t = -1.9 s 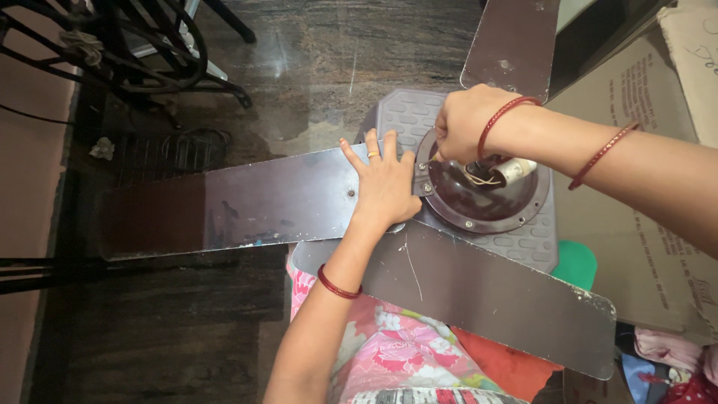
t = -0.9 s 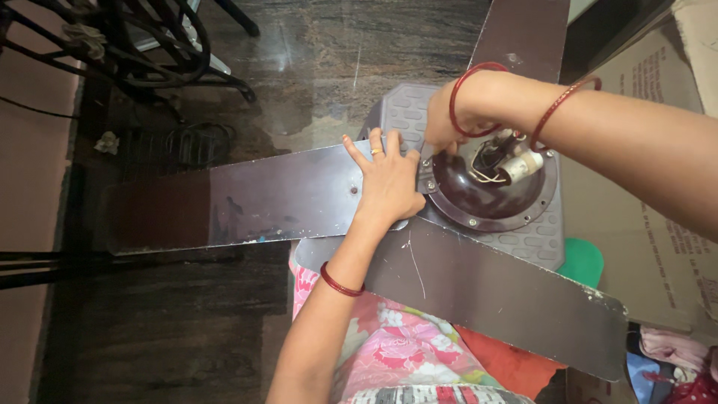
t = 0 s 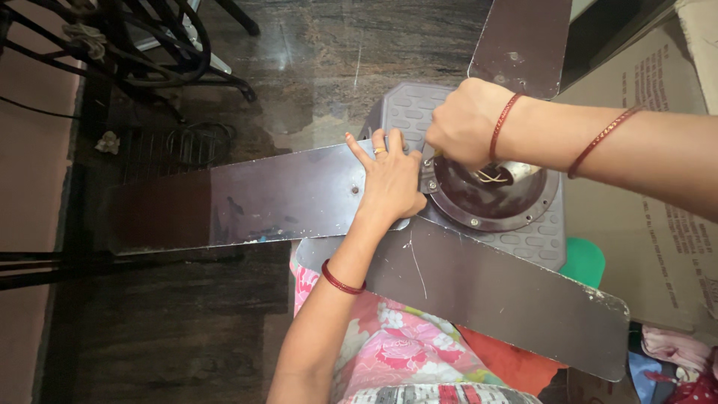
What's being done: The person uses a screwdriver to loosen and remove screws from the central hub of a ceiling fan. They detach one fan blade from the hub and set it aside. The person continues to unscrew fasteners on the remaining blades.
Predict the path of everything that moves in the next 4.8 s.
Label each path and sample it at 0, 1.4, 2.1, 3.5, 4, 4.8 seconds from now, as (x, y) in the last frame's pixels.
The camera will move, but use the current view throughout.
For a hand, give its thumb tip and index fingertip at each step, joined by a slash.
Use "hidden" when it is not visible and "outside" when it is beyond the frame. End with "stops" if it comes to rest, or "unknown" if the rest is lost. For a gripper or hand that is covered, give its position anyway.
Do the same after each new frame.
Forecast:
yellow-handled screwdriver: (438, 153) (439, 155) (440, 156) hidden (460, 144) (448, 154)
right hand: (459, 151)/(462, 146) (454, 150)/(462, 150) (453, 160)/(464, 148) (469, 158)/(479, 147) (461, 156)/(458, 134) (448, 160)/(463, 142)

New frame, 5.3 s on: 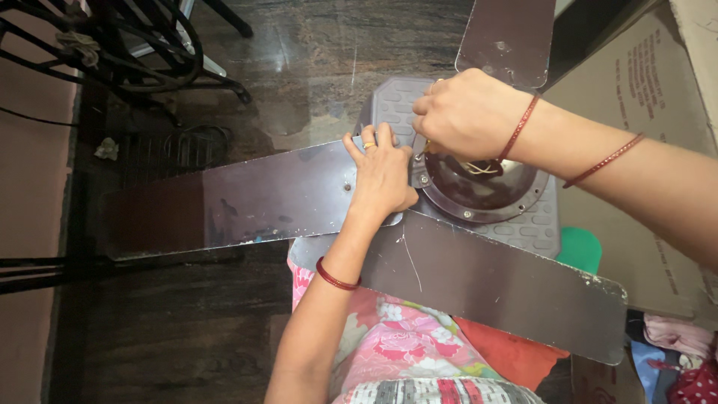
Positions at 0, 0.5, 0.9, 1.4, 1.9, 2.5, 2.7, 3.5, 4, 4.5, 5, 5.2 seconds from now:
right hand: (433, 153)/(434, 129) (434, 148)/(464, 138) (442, 150)/(462, 138) (445, 146)/(452, 137) (437, 152)/(441, 137) (439, 149)/(451, 136) (443, 147)/(453, 138) (440, 146)/(449, 142) (429, 154)/(443, 140) (435, 145)/(462, 132) (435, 150)/(451, 138) (440, 150)/(450, 142)

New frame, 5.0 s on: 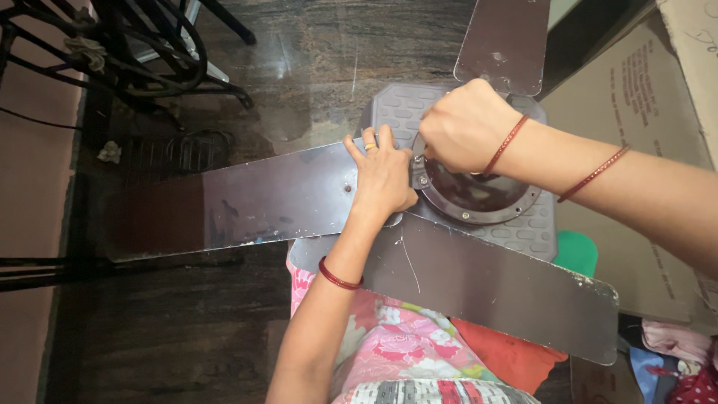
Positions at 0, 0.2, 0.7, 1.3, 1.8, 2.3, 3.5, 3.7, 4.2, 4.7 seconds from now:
right hand: (434, 152)/(450, 140) (440, 152)/(449, 144) (443, 161)/(451, 150) (439, 152)/(460, 144) (445, 155)/(455, 146) (450, 141)/(449, 141) (442, 140)/(447, 135) (437, 144)/(446, 137) (438, 146)/(451, 136) (440, 140)/(444, 139)

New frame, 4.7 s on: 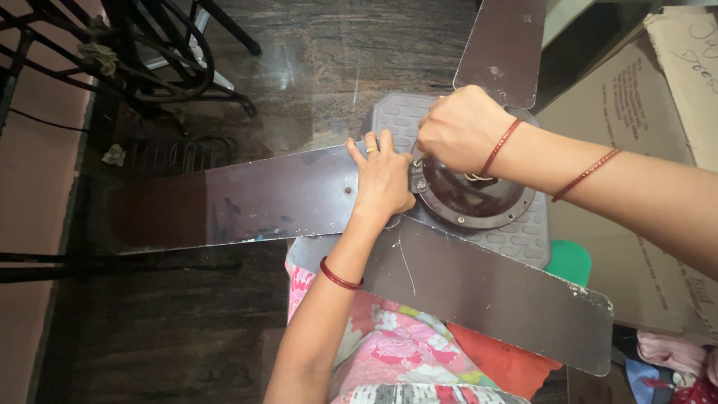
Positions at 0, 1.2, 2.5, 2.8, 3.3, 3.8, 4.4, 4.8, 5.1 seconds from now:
right hand: (439, 147)/(443, 147) (434, 161)/(449, 141) (442, 155)/(445, 145) (446, 149)/(441, 146) (445, 148)/(447, 148) (446, 153)/(453, 153) stops

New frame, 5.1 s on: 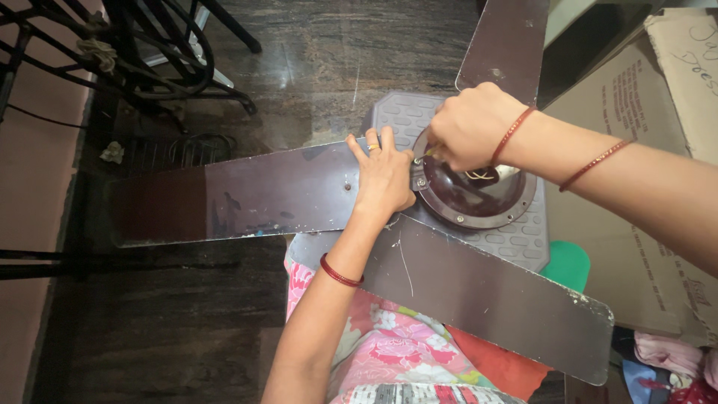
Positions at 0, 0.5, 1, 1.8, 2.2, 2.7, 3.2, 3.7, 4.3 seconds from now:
yellow-handled screwdriver: (433, 150) (432, 150) (430, 151) hidden hidden (448, 178) (438, 183) (416, 307) (450, 329)
detached brown fan blade: (468, 288) (468, 288) (468, 288) (468, 288) (468, 288) (468, 288) (468, 288) (470, 288) (467, 268)
right hand: (445, 154)/(444, 144) (446, 155)/(439, 150) (442, 156)/(439, 148) (433, 155)/(443, 150) (447, 155)/(449, 148) (464, 187)/(461, 175) (451, 200)/(459, 186) (439, 333)/(420, 280) (469, 310)/(440, 287)

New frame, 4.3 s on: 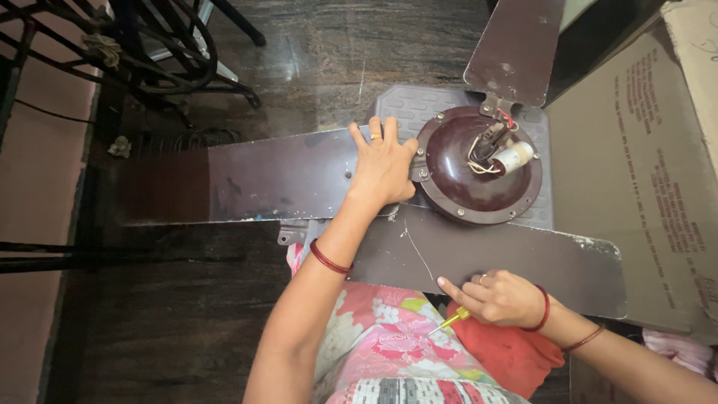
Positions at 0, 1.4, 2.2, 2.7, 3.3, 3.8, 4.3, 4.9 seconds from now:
yellow-handled screwdriver: (452, 320) (474, 187) (454, 166) (454, 162) (438, 168) (438, 169) (430, 170) hidden
right hand: (471, 301)/(442, 278) (479, 195)/(472, 179) (463, 173)/(457, 164) (463, 168)/(450, 163) (453, 175)/(474, 182) (458, 178)/(467, 167) (455, 180)/(466, 167) (453, 174)/(464, 166)

